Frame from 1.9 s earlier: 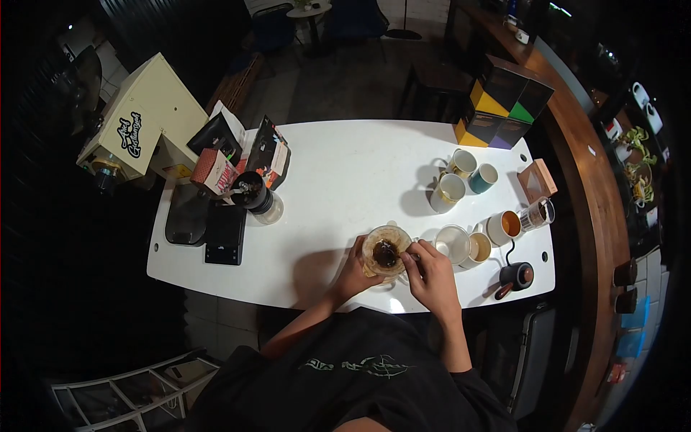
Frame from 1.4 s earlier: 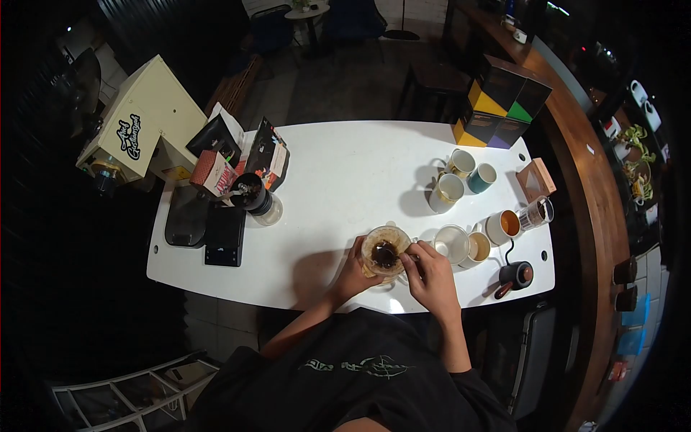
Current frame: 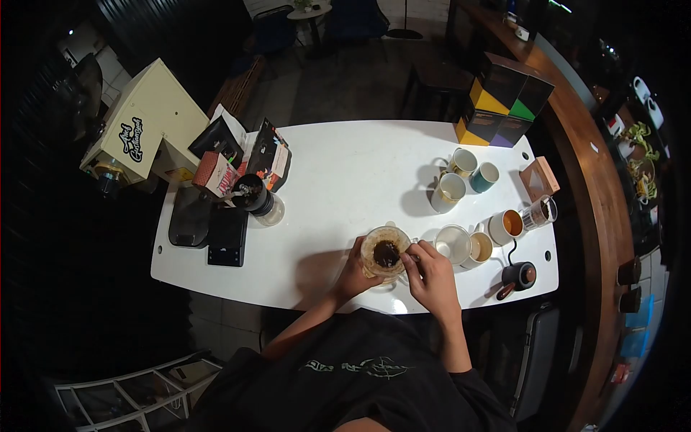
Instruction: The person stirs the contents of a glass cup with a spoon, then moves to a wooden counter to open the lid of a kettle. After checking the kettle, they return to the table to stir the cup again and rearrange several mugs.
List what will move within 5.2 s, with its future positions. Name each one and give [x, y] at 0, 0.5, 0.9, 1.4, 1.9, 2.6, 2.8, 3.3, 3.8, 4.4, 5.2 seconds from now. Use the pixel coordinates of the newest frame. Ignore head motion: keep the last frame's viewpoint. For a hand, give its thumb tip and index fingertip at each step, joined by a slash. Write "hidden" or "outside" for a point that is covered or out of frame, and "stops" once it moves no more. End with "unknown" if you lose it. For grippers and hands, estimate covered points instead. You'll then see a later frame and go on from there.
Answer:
right hand: [405, 258]/[409, 257] [405, 259]/[410, 256] [405, 258]/[408, 256] [404, 257]/[408, 256] [405, 259]/[408, 257] [406, 256]/[409, 256] [406, 256]/[409, 257] [412, 255]/[416, 258] [430, 240]/[427, 255] [416, 261]/[418, 262] [409, 261]/[413, 262]

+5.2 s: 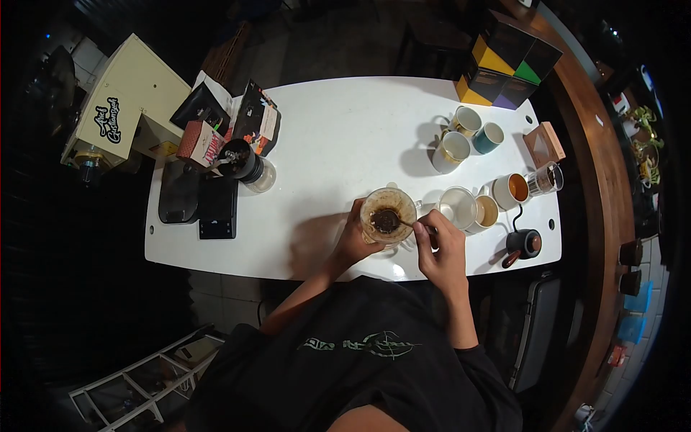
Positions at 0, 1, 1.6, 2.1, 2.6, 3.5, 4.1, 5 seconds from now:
teal mug: [487, 137] [487, 137] [487, 137] [491, 137] [486, 145] [491, 158] stops
white mug with yellow and dark print: [464, 121] [464, 121] [464, 121] [464, 121] [464, 121] [467, 127] [467, 131] [467, 136]
left hand: [388, 240]/[380, 201] [385, 241]/[378, 202] [330, 230]/[313, 193] [414, 262]/[392, 226] [489, 268]/[485, 257] [467, 259]/[469, 252] [465, 259]/[467, 253] [482, 247]/[484, 238]
right hand: [414, 227]/[419, 228] [416, 229]/[430, 230] [493, 213]/[498, 214] [492, 136]/[503, 118] [487, 160]/[492, 132] [480, 146]/[457, 118] [467, 169]/[445, 133] [565, 200]/[568, 180]

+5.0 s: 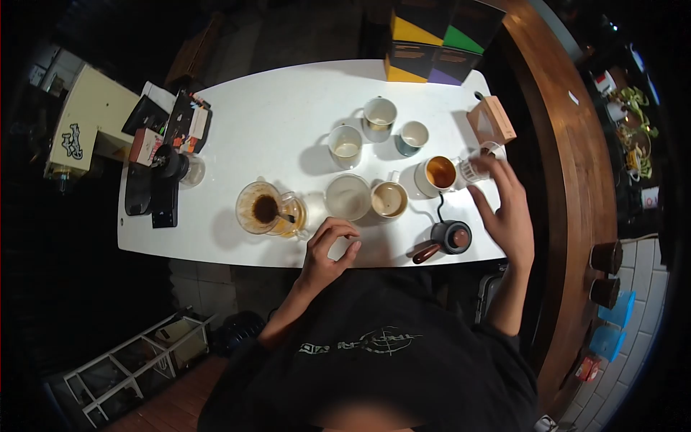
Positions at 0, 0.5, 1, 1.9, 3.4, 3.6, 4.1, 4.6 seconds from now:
black gooseneck kettle: [451, 237] [451, 237] [454, 237] [465, 231] [456, 236] stops
left hand: [358, 242]/[356, 232] [412, 257]/[411, 243] [426, 256]/[426, 248] [452, 266]/[448, 263] [359, 210]/[335, 203] [365, 245]/[351, 243] [268, 264]/[236, 259] [273, 238]/[242, 201]
right hand: [471, 189]/[477, 163] [462, 261]/[477, 226] [464, 256]/[477, 224] [476, 241]/[479, 226] [398, 205]/[385, 172] [405, 201]/[399, 180] [384, 259]/[391, 250] [287, 225]/[305, 226]

